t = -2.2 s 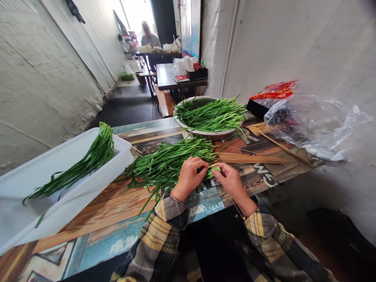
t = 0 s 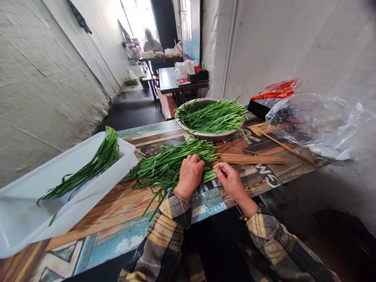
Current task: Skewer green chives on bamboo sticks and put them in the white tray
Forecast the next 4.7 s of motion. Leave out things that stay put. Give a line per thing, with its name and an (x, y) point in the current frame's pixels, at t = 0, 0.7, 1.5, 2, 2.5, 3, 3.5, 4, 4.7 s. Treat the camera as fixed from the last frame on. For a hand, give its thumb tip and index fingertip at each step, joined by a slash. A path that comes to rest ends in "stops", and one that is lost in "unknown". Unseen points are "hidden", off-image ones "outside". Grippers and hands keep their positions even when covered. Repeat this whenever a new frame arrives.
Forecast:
left hand: (203, 167)/(204, 169) (207, 166)/(208, 167) (209, 169)/(211, 170) (208, 170)/(212, 172) (208, 170)/(212, 171) (208, 170)/(213, 171) (208, 171)/(213, 171) (209, 171)/(213, 172) (211, 169)/(212, 164)

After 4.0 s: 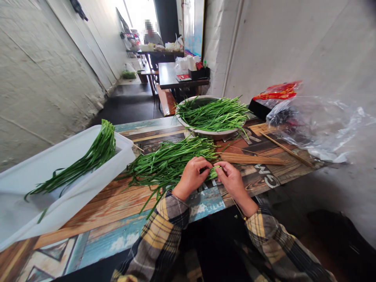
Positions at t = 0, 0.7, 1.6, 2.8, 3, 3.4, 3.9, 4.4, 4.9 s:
bamboo skewer: (234, 203) (234, 200) hidden hidden hidden (241, 207) (229, 212) (231, 211) (231, 207)
small bunch of green chives: (208, 175) (207, 173) (199, 166) (209, 177) (209, 175) (205, 177) (188, 180) (202, 181) (205, 178)
left hand: (209, 169)/(213, 171) (211, 168)/(212, 163) (204, 153)/(197, 159) (226, 161)/(208, 173) (227, 165)/(212, 171) (213, 191)/(207, 172) (168, 185)/(165, 171) (203, 162)/(205, 159) (201, 160)/(203, 156)
right hand: (216, 168)/(214, 166) (216, 167)/(214, 167) (217, 159)/(209, 158) (223, 162)/(221, 169) (227, 162)/(220, 158) (224, 162)/(219, 167) (218, 170)/(215, 174) (220, 170)/(218, 174) (219, 170)/(216, 171)

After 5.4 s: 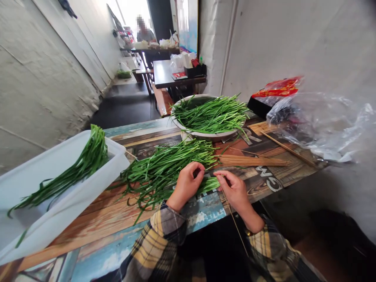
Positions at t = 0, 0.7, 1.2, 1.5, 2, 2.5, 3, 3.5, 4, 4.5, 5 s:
left hand: (203, 170)/(205, 172) (206, 173)/(210, 175) (206, 174)/(210, 176) (206, 174)/(210, 177) (207, 175)/(212, 176) (207, 174)/(211, 177) (207, 175)/(210, 178) (208, 177)/(211, 180) (209, 180)/(214, 183) (195, 166)/(196, 164) (201, 160)/(202, 162)

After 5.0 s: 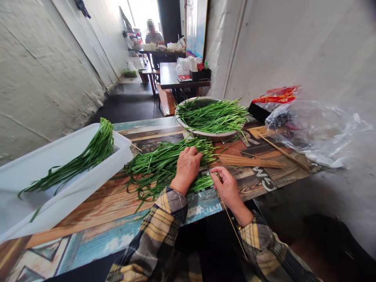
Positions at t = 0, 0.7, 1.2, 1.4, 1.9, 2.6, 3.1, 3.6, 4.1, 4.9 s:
single green chive: hidden (191, 158) (200, 163) (202, 165) (203, 165) (206, 169) stops
left hand: (201, 157)/(202, 159) (200, 154)/(202, 157) (203, 165)/(206, 163) (205, 165)/(207, 167) (206, 167)/(210, 169) (208, 170)/(210, 171) stops

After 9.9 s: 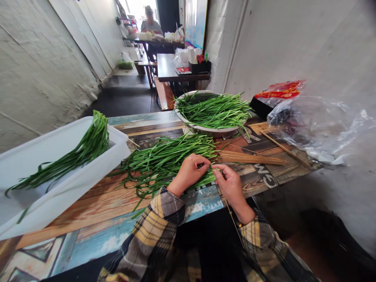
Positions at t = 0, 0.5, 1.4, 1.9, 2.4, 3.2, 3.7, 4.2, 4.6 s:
left hand: (207, 165)/(211, 168) (208, 165)/(212, 169) (209, 166)/(211, 170) (207, 166)/(211, 166) (208, 167)/(211, 170) (210, 169)/(213, 169) (211, 171)/(213, 170) (209, 165)/(211, 168) (202, 159)/(205, 159)

